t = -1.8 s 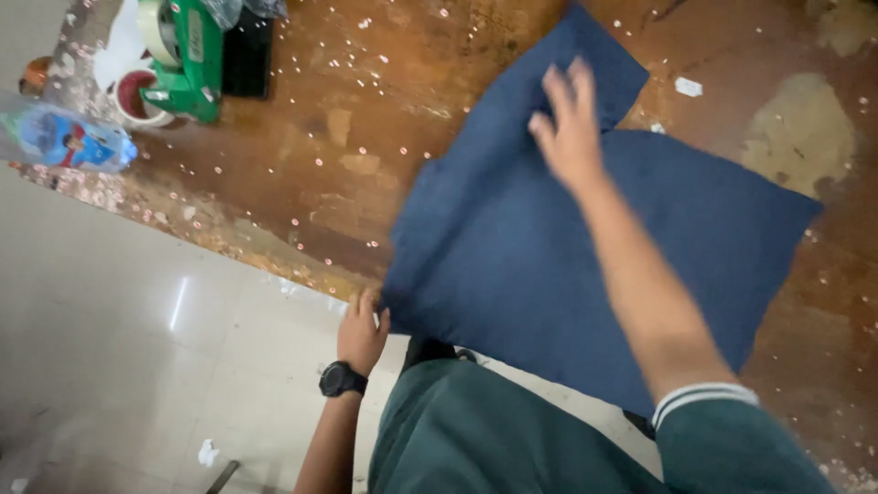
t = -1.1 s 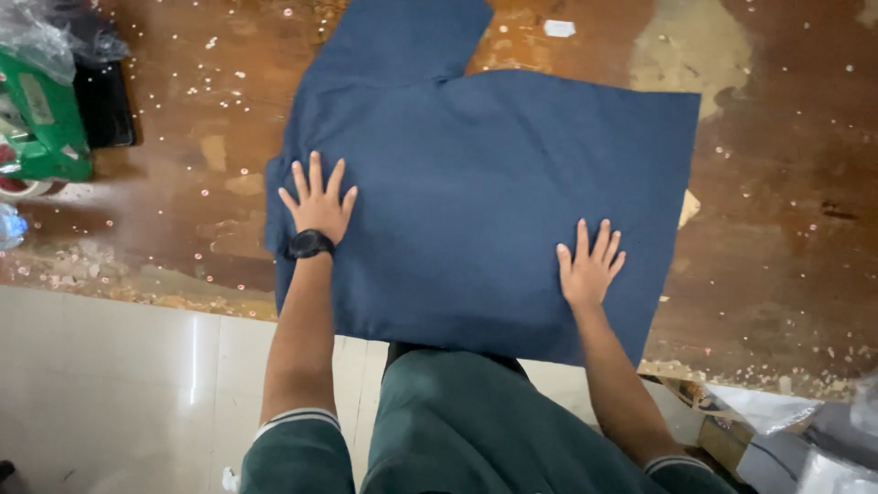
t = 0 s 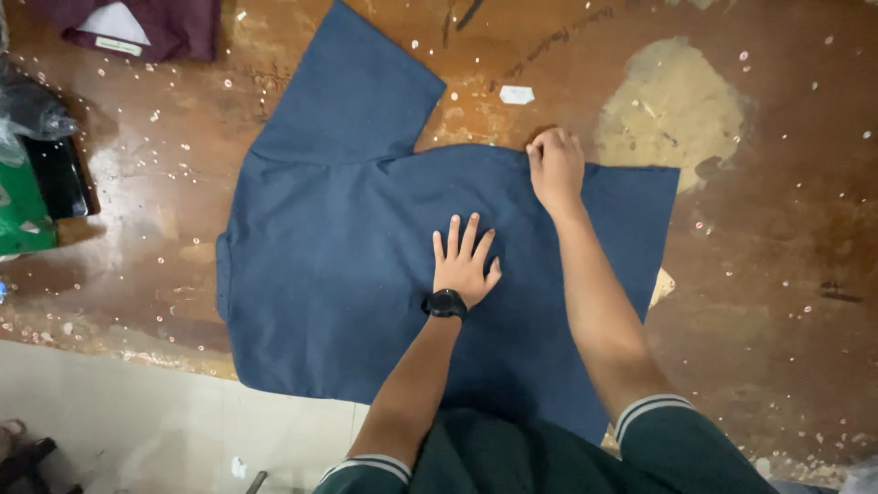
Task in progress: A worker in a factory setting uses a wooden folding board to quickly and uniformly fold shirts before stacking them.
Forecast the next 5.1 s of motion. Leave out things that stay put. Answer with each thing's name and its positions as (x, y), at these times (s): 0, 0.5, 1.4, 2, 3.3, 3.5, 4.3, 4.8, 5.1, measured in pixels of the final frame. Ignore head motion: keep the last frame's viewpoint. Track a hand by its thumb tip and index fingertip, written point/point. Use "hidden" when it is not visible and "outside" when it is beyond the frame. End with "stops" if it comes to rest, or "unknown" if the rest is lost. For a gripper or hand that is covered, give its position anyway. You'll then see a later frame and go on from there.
wooden folding board: (663, 285) (663, 285) (663, 285) hidden (676, 382) (452, 285) (306, 268) (301, 269) (293, 257)
left hand: (495, 260)/(492, 231) (499, 262)/(495, 232) (497, 261)/(496, 232) (500, 262)/(497, 234) (268, 367)/(248, 355) (227, 387)/(214, 368) (193, 323)/(184, 303) (192, 359)/(178, 346) (197, 382)/(192, 376)
right hand: (530, 144)/(536, 152) (721, 120)/(783, 52) (588, 152)/(587, 159) (722, 158)/(731, 147) outside/(671, 421) (478, 358)/(470, 344) (395, 393)/(396, 383) (528, 425)/(544, 427) (519, 420)/(528, 415)

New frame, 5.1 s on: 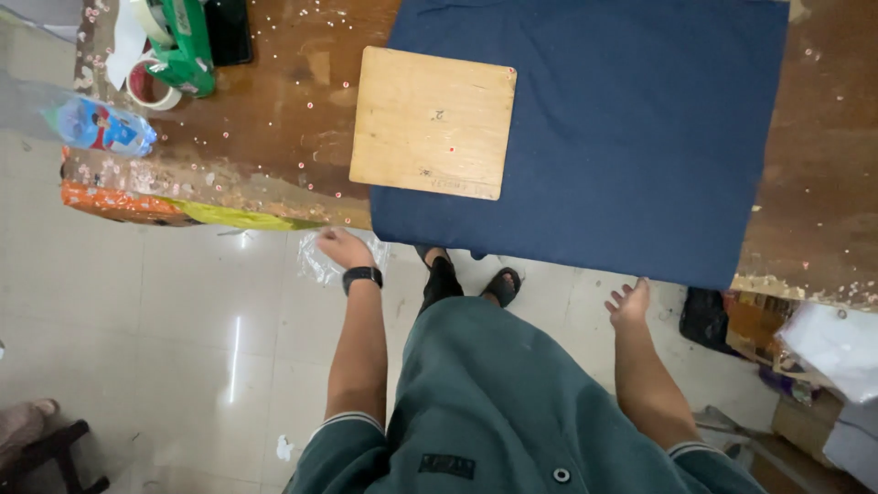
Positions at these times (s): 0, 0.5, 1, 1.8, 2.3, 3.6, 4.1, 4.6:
navy short-sleeved shirt: (576, 130) (576, 155) (583, 115) (578, 93) (586, 95) (577, 65) (582, 128) (579, 133)
left hand: (340, 230)/(332, 229) (400, 282)/(402, 277) (407, 101)/(393, 82) (563, 175)/(568, 153) (594, 186)/(603, 163) outside (427, 125)/(418, 137) (531, 127)/(526, 104)
right hand: (642, 280)/(644, 285) (665, 285)/(652, 275) (738, 187)/(769, 201) (634, 132)/(644, 131) (651, 118)/(655, 120) (739, 53)/(744, 32) (766, 160)/(763, 142) (622, 123)/(638, 91)

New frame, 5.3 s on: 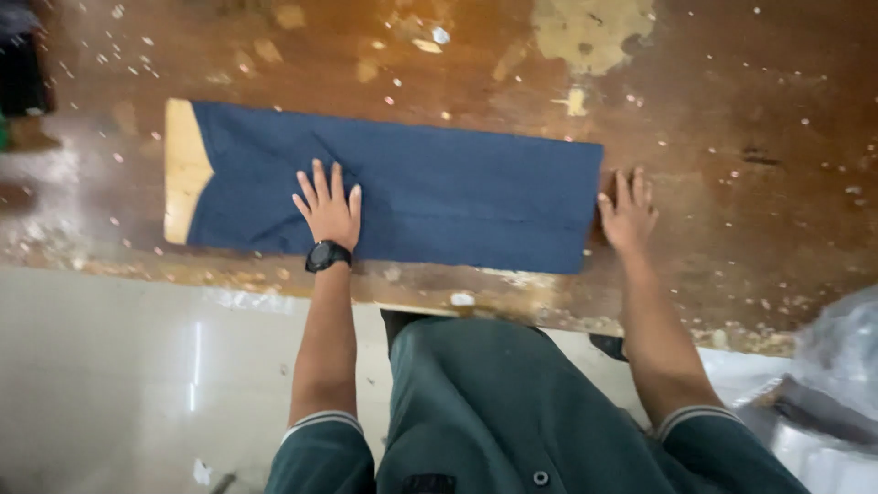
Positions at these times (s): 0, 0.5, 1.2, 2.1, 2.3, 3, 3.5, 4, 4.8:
navy short-sleeved shirt: (398, 189) (398, 189) (398, 189) (363, 205) (357, 204) (278, 197) (195, 184) (206, 188) (268, 191)
wooden folding board: (185, 172) (185, 172) (185, 172) (185, 172) (185, 172) (185, 172) (185, 172) (132, 158) (339, 243)
left hand: (357, 190)/(338, 167) (545, 255)/(537, 223) (578, 359)/(547, 257) (444, 250)/(446, 253) (431, 250)/(439, 261) (375, 250)/(383, 253) (168, 239)/(199, 258) (141, 243)/(135, 251) (275, 278)/(267, 277)
right hand: (601, 196)/(620, 173) (609, 191)/(634, 164) (626, 190)/(636, 172) (475, 185)/(458, 162) (510, 204)/(482, 196) (356, 182)/(354, 172) (129, 169)/(109, 160) (198, 115)/(207, 101) (355, 172)/(362, 159)

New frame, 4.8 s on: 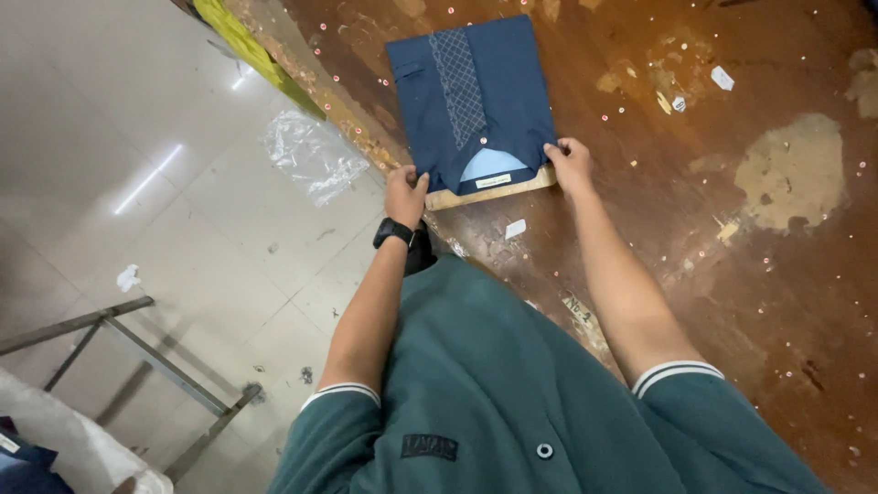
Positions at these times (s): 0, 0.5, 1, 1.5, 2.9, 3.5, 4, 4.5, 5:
navy short-sleeved shirt: (471, 106) (477, 105) (480, 96) (474, 56) (502, 103) (496, 109) (485, 108) stops
wooden folding board: (491, 189) (493, 191) (496, 189) (556, 296) (624, 244) stops
left hand: (424, 175)/(415, 169) (425, 178)/(416, 174) (440, 116)/(437, 95) (449, 74)/(448, 45) (436, 147)/(444, 112) (432, 145)/(441, 115) (423, 143)/(437, 117) (422, 141)/(436, 118) (424, 136)/(435, 110)
right hand: (544, 147)/(554, 142) (557, 159)/(567, 153) (495, 191)/(490, 194) (579, 335)/(580, 343) (521, 167)/(522, 177) (517, 169)/(522, 183) (515, 181)/(522, 195) stops

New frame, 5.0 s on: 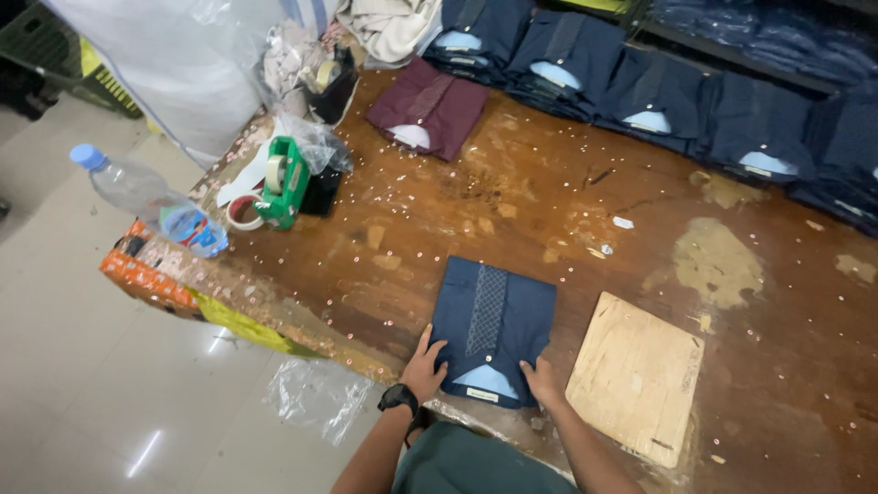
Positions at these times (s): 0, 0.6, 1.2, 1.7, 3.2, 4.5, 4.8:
navy short-sleeved shirt: (490, 331) (491, 329) (526, 337) (542, 319) (543, 324) (543, 319) (556, 316)
left hand: (444, 364)/(445, 341) (444, 360)/(449, 343) (471, 351)/(481, 338) (488, 332)/(496, 322) (482, 341)/(492, 329) (493, 327)/(479, 308) (498, 328)/(484, 311)
right hand: (522, 361)/(530, 369) (524, 358)/(532, 372) (552, 376)/(566, 371) (563, 361)/(569, 370) (564, 381)/(575, 379) (577, 353)/(582, 351) (598, 340)/(622, 307)

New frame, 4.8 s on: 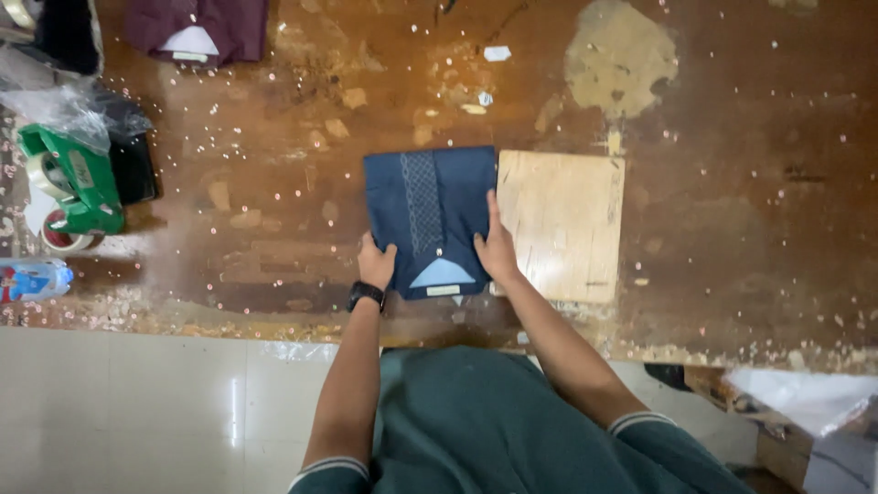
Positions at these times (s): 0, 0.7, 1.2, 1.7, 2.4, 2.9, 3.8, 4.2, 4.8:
navy short-sleeved shirt: (432, 220) outside outside outside hidden hidden hidden hidden hidden
left hand: (392, 245)/(374, 232) outside outside (426, 281)/(427, 255) outside outside outside outside outside
right hand: (476, 234)/(491, 187) outside outside (441, 280)/(431, 257) outside outside outside outside (506, 398)/(507, 392)

